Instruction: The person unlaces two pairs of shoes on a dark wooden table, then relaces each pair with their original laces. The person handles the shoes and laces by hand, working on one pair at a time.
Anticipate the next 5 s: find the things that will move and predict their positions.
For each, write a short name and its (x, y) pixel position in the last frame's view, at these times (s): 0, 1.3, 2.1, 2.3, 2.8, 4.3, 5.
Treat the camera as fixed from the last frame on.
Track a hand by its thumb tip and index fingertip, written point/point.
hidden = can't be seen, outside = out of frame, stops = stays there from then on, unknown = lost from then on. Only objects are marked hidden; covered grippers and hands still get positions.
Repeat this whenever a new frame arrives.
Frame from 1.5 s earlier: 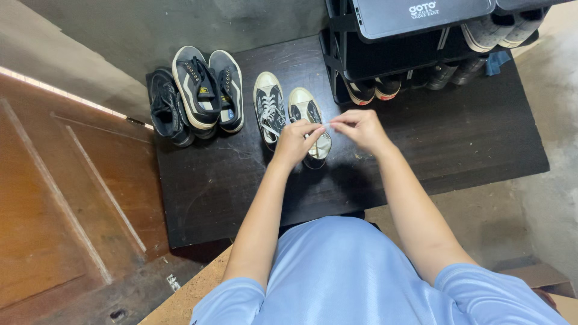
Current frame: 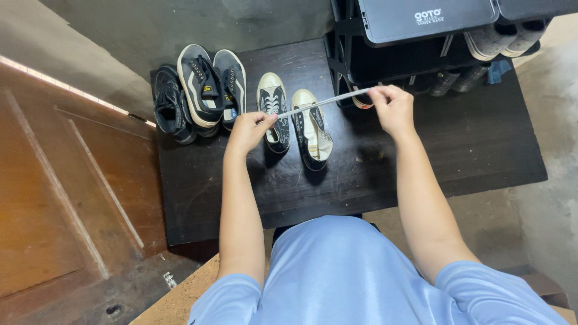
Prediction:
white shoelace: (321, 103) (308, 130) (295, 94) (290, 97) (285, 112) (286, 111) (291, 116)
left hand: (278, 117)/(274, 123) (302, 143)/(287, 104) (292, 89)/(299, 98) (282, 79)/(289, 87) (273, 101)/(276, 93) (254, 99)/(252, 104) (258, 106)/(259, 110)
right hand: (366, 93)/(367, 92) (325, 128)/(323, 126) (289, 133)/(286, 112) (292, 124)/(299, 130) (300, 120)/(301, 133) (312, 117)/(320, 126) (323, 118)/(328, 128)

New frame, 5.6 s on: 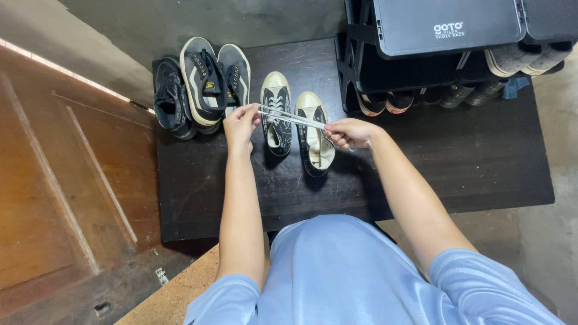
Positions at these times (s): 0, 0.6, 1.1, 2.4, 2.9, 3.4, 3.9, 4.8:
white shoelace: (293, 117) (290, 123) (291, 127) (327, 122) (318, 132) (319, 134) (316, 125) (320, 134)
left hand: (256, 106)/(257, 105) (256, 119)/(254, 114) (253, 123)/(253, 115) (321, 111)/(324, 126) (321, 128)/(322, 130) (313, 130)/(313, 126) (309, 122)/(309, 118) (325, 141)/(325, 128)
right hand: (326, 127)/(330, 136) (328, 130)/(332, 139) (328, 130)/(334, 140) (319, 148)/(319, 134) (313, 147)/(314, 152) (309, 146)/(315, 162) (313, 134)/(333, 145) (319, 128)/(323, 142)

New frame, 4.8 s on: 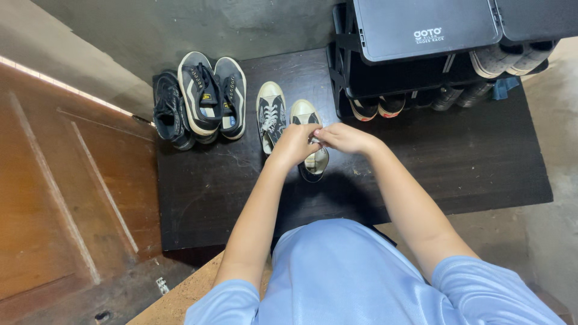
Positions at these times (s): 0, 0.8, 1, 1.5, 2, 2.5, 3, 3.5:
white shoelace: (316, 137) (322, 130) (321, 130) (323, 127) (321, 126) (315, 132) (322, 143) (320, 142)
left hand: (321, 144)/(321, 131) (322, 130)/(327, 126) (322, 132)/(324, 124) (324, 129)/(324, 119) (322, 128)/(304, 103) (321, 134)/(319, 127) (323, 149)/(326, 134) (316, 139)/(317, 133)
right hand: (315, 131)/(320, 145) (331, 110)/(309, 114) (328, 112)/(311, 124) (328, 110)/(312, 123) (331, 110)/(315, 128) (324, 114)/(317, 140) (331, 117)/(309, 147) (317, 127)/(314, 144)

